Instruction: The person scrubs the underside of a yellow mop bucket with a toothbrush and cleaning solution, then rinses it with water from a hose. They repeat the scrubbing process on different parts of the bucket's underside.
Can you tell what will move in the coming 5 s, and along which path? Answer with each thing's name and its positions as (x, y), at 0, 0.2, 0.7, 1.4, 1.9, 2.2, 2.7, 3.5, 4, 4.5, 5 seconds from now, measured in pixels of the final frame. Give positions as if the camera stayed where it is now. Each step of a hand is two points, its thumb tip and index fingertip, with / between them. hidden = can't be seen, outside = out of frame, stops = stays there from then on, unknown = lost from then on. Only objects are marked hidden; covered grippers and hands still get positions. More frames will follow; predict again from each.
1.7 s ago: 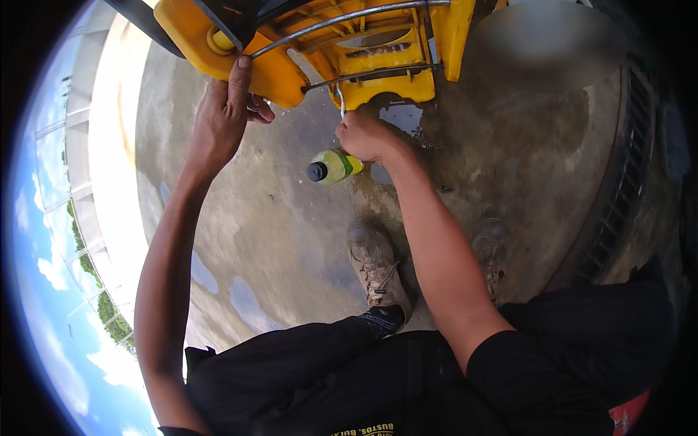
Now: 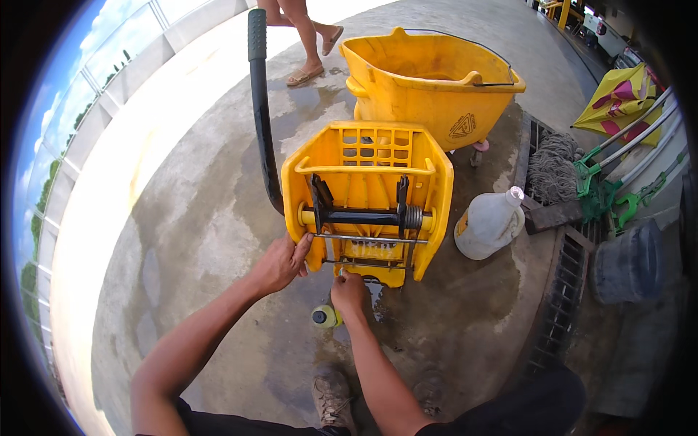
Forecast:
white and teal toothbrush: (342, 274) (338, 274) (339, 269) (337, 272) (339, 265) (334, 265) (336, 252) (341, 250) (339, 269) (337, 263) (334, 257)
green-labelled plastic bottle of yellow solution: (327, 316) (327, 316) (327, 316) (327, 316) (327, 316) (327, 316) (327, 316) (327, 316) (324, 313) (326, 294) (317, 282)
left hand: (308, 231)/(306, 252) (308, 232)/(304, 252) (306, 226)/(300, 242) (303, 226)/(298, 240) (304, 224)/(299, 236) (303, 225)/(298, 236) (303, 224)/(296, 235) (297, 285)/(290, 265) (335, 330)/(329, 304) (339, 297)/(331, 290) (327, 275)/(318, 279)
right hand: (338, 275)/(341, 272) (334, 277)/(336, 275) (336, 273)/(337, 270) (337, 286)/(339, 283) (334, 270)/(328, 274) (328, 269)/(324, 276) (331, 270)/(337, 260) (340, 269)/(344, 256) (339, 285)/(342, 272) (333, 286)/(342, 264) (322, 283)/(333, 262)

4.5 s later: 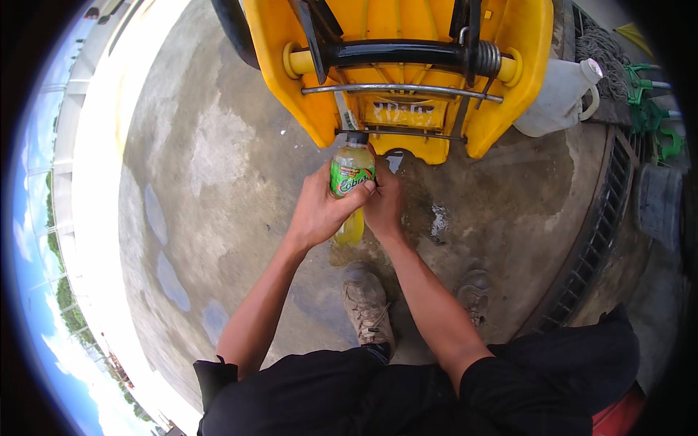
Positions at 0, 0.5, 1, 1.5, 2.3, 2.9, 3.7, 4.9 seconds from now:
white and teal toothbrush: (361, 138) (357, 131) (347, 124) (354, 153) (353, 160) (355, 162) (378, 133) (374, 139)
green-labelled plastic bottle of yellow solution: (352, 183) (339, 169) (342, 182) (338, 181) (328, 186) (323, 189) (323, 195) (320, 201)
left hand: (370, 184)/(358, 174) (351, 156)/(339, 162) (350, 159)/(330, 187) (351, 166)/(331, 182) (340, 192)/(317, 180) (331, 206)/(310, 167) (341, 209)/(328, 171) (338, 212)/(325, 178)
right hand: (359, 168)/(367, 139) (344, 165)/(356, 137) (334, 165)/(341, 145) (345, 168)/(343, 161) (340, 177)/(354, 161) (341, 194)/(363, 168) (394, 147)/(400, 143) (392, 141)/(397, 143)

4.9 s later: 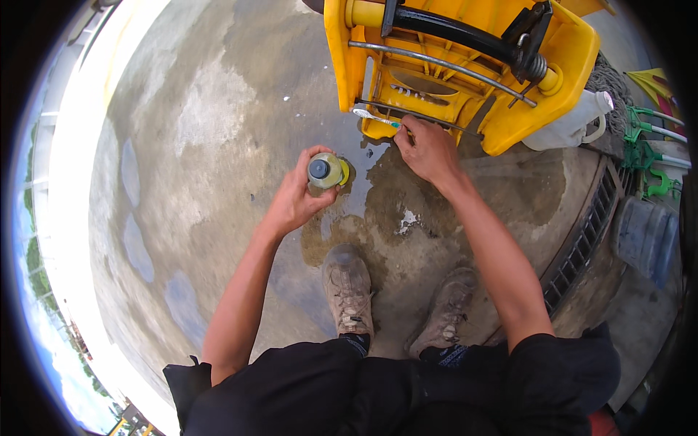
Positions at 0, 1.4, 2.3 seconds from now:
white and teal toothbrush: (384, 121) (373, 133) (378, 140)
right hand: (403, 126)/(406, 130) (384, 146)/(391, 154) (380, 154)/(373, 171)

